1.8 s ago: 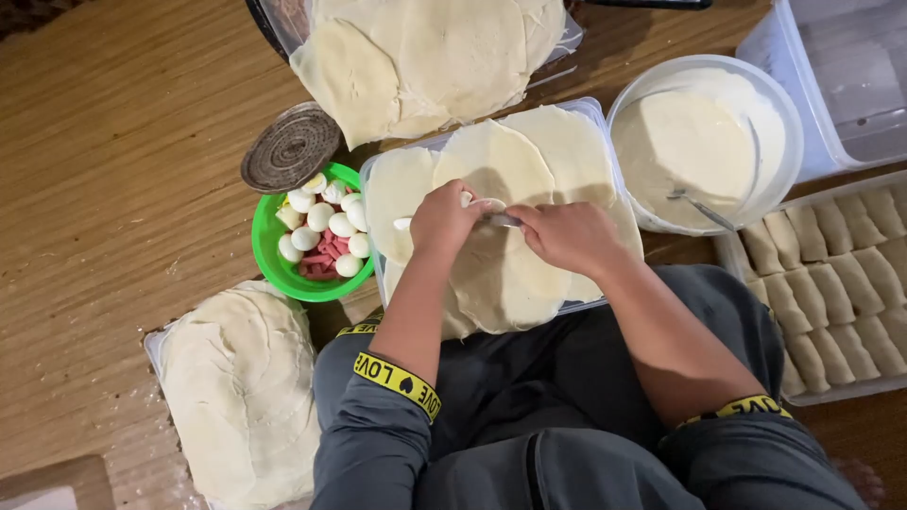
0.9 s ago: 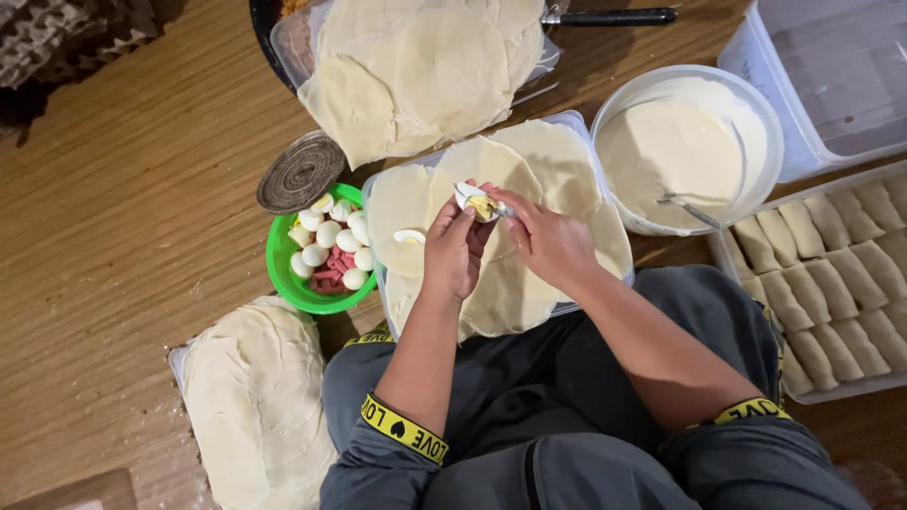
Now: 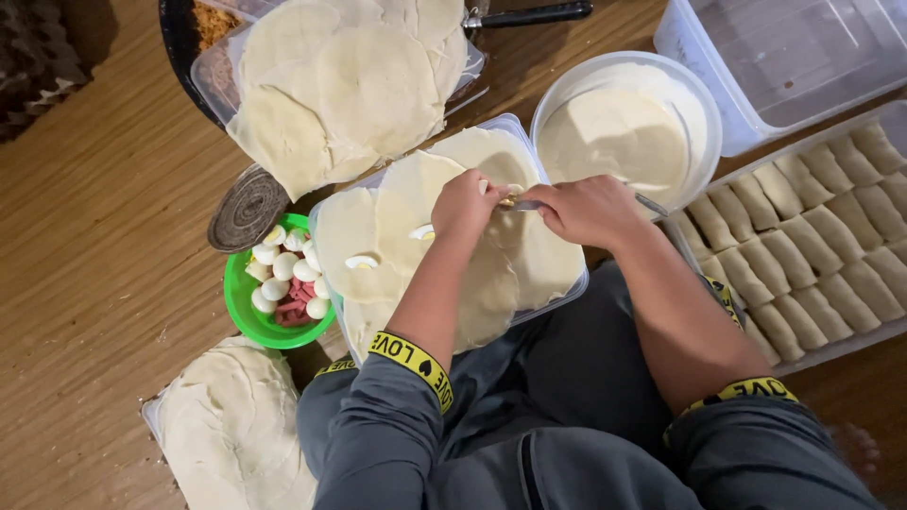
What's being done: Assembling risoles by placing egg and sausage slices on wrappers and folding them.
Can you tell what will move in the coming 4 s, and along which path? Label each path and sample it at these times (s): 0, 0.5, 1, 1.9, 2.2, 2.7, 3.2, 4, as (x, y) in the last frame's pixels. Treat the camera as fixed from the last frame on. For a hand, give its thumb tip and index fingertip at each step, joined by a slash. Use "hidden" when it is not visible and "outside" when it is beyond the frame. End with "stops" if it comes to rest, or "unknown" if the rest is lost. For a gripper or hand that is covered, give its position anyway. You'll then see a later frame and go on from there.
pink-handled knife: (529, 205) (553, 203) (528, 245) (561, 257) (567, 257) (514, 257) (492, 264) (492, 293)
boiled egg slice: (509, 200) (510, 180) stops
boiled egg slice: hidden hidden hidden hidden hidden hidden (484, 240) (482, 281)
boiled egg piece: (483, 186) (474, 192) (494, 213) (510, 238) (517, 234) (484, 235) (472, 238) (456, 278)
left hand: (507, 193)/(492, 197) (469, 205)/(469, 176) (496, 232)/(494, 201) (536, 259)/(519, 252) (540, 251)/(524, 254) (486, 253)/(477, 220) (476, 256)/(471, 230) (478, 297)/(466, 285)
right hand: (548, 209)/(541, 200) (566, 220)/(546, 195) (545, 266)/(524, 229) (572, 262)/(566, 249) (586, 263)/(572, 248) (529, 280)/(507, 252) (510, 281)/(490, 251) (505, 303)/(508, 290)

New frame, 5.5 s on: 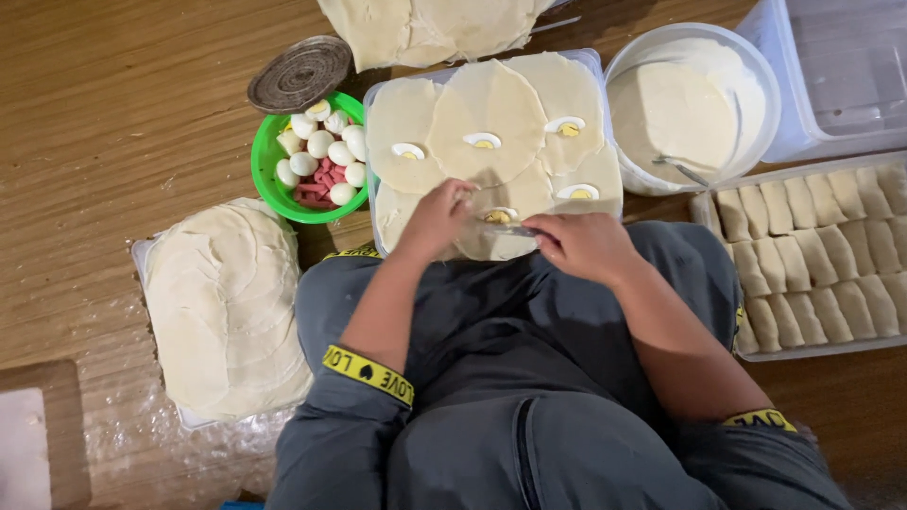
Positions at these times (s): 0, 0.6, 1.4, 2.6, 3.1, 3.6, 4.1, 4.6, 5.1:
pink-handled knife: (516, 231) (542, 202) (295, 131) (315, 120) stops
boiled egg piece: (462, 201) (425, 220) (412, 209) stops
pink sausage strip: hidden hidden hidden hidden (292, 150) (390, 140) (399, 140) stops
pink sausage strip: hidden hidden hidden hidden hidden (376, 119) (471, 118) stops
pink sausage strip: hidden hidden hidden hidden hidden hidden (502, 90) (523, 97) (543, 104)
pink sausage strip: hidden hidden hidden hidden hidden hidden hidden (277, 169) (327, 153)
pink sausage strip: hidden hidden hidden hidden hidden hidden hidden (264, 167) (292, 151)
left hand: (469, 206)/(471, 191) (422, 226)/(423, 197) (173, 169)/(164, 177) (138, 165)/(132, 170) (170, 141)/(165, 139) (322, 178)/(316, 181) (306, 180)/(307, 182) (275, 169)/(267, 164) (317, 163)/(311, 154)
right hand: (539, 241)/(531, 223) (554, 222)/(539, 198) (295, 123)/(284, 117) (290, 174)/(287, 176) (269, 164)/(257, 148) (372, 124)/(366, 113) (485, 99)/(482, 78) (506, 103)/(496, 83) (428, 138)/(413, 119)

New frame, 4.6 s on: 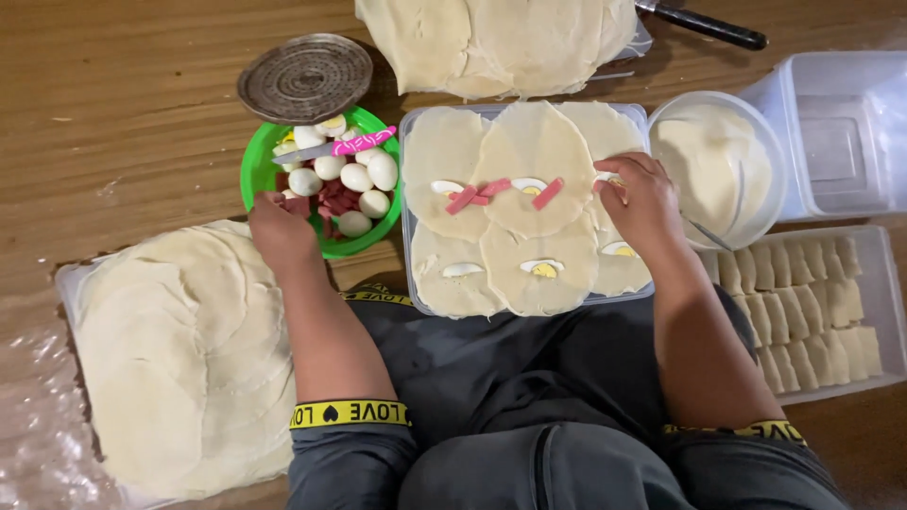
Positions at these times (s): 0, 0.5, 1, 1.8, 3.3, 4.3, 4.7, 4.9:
metal spoon: (706, 232) (706, 232) (706, 232) (706, 232) (685, 215) (688, 207) (637, 219) (637, 215)
pink sausage strip: (461, 201) (461, 201) (461, 201) (476, 197) (488, 199) (463, 216) (454, 206) (454, 206)
pink sausage strip: (601, 181) (619, 194) stops
pink sausage strip: (295, 205) (396, 211) (548, 268) (554, 279) stops
pink sausage strip: (275, 200) (349, 202) (474, 273) (475, 285) (486, 275) (468, 292) stops
left hand: (294, 207)/(283, 200) (384, 221)/(379, 211) (497, 281)/(486, 270) (475, 213)/(474, 199) (491, 276)/(487, 256) (481, 225)/(476, 217) (456, 209)/(450, 198) (416, 221)/(407, 212)
right hand: (601, 190)/(595, 170) (545, 225)/(535, 205) (564, 275)/(563, 267) (535, 195)/(535, 183) (687, 214)/(685, 208) (733, 219)/(731, 225) (684, 225)/(671, 228) (690, 234)/(683, 229)

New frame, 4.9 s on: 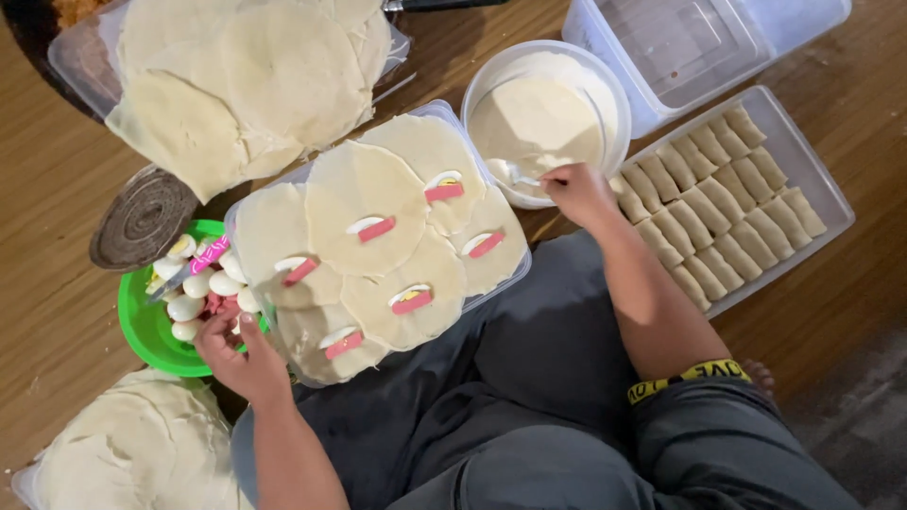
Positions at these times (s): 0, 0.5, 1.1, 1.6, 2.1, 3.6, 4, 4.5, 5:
metal spoon: (520, 177) (375, 237) (522, 176) (521, 164) (500, 157) (526, 189) (517, 197) (473, 235) (535, 190)
left hand: (247, 313)/(233, 310) (235, 312)/(225, 306) (239, 305)/(227, 303) (238, 309)/(224, 308) (234, 311)/(220, 310) (225, 316)/(213, 318) (231, 316)/(217, 314) (222, 318)/(209, 318) (223, 316)/(210, 317)
right hand: (549, 186)/(544, 182) (423, 232)/(419, 231) (543, 168)/(542, 176) (551, 180)/(549, 175) (539, 172)/(532, 164) (541, 181)/(543, 186) (550, 208)/(550, 203) (517, 237)/(509, 236) (559, 182)/(560, 177)

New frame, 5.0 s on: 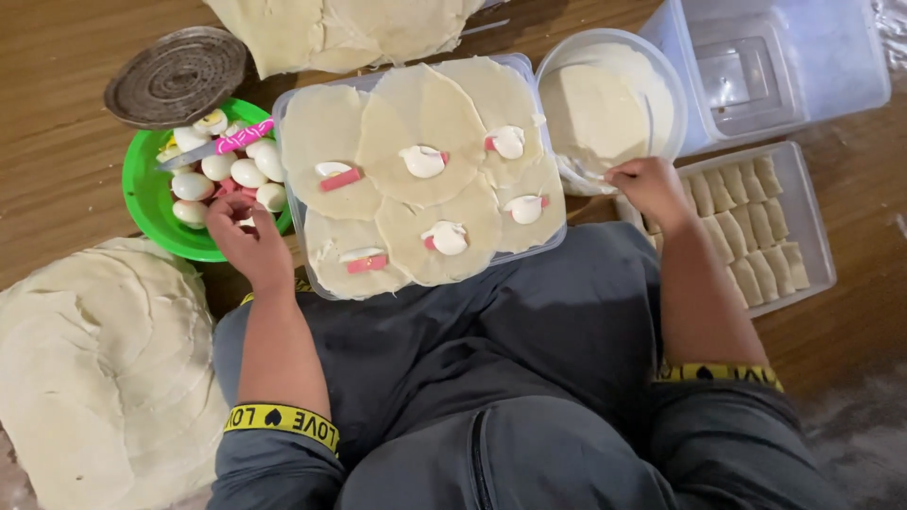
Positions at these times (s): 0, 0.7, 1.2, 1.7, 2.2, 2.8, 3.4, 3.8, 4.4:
metal spoon: (590, 176) (382, 267) (595, 127) (596, 175) (590, 174) (556, 149) (376, 158) (354, 177) (350, 169)
left hand: (260, 204)/(247, 199) (247, 214)/(228, 207) (245, 214)/(233, 205) (252, 205)/(236, 200) (245, 209)/(226, 206) (234, 214)/(222, 205) (231, 207)/(218, 194) (221, 209)/(218, 202) (130, 170)/(173, 139)
right hand: (613, 175)/(613, 172) (416, 273)/(411, 273) (623, 145)/(620, 142) (620, 186)/(622, 180) (604, 172)/(600, 173) (585, 174)/(581, 169) (415, 171)/(407, 168) (386, 191)/(385, 190) (386, 187)/(379, 187)

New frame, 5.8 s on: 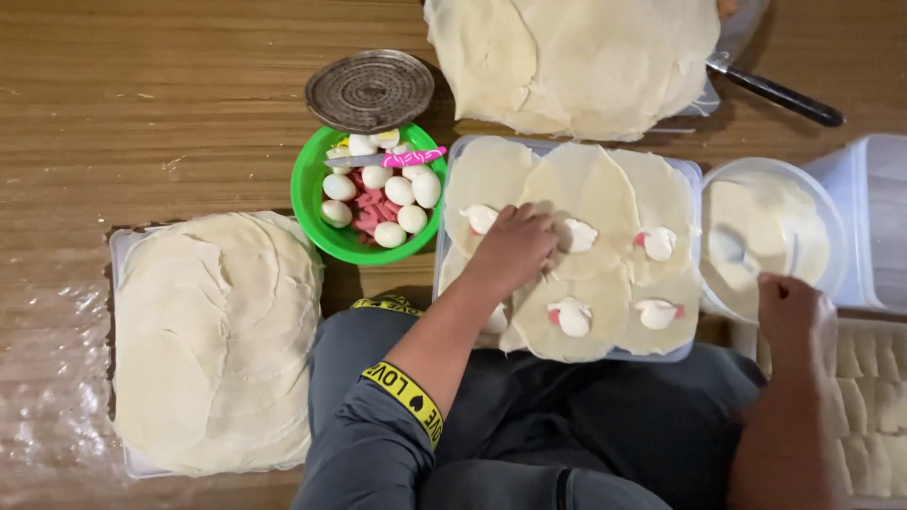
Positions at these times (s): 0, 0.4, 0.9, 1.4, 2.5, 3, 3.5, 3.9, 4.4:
metal spoon: (745, 261) (738, 262) (738, 262) (738, 262) (748, 250) (746, 264) (744, 261) (741, 264) (778, 270)
left hand: (544, 257)/(543, 255) (545, 247)/(543, 239) (557, 242)/(550, 236) (573, 258)/(567, 246) (585, 232)/(581, 224) stops
right hand: (770, 281)/(768, 283) (741, 272)/(741, 267) (587, 265)/(597, 255) (635, 231)/(635, 234) (784, 262)/(798, 266) (822, 295)/(832, 300) (794, 278)/(803, 281) (780, 287)/(788, 286) (830, 292)/(853, 305)

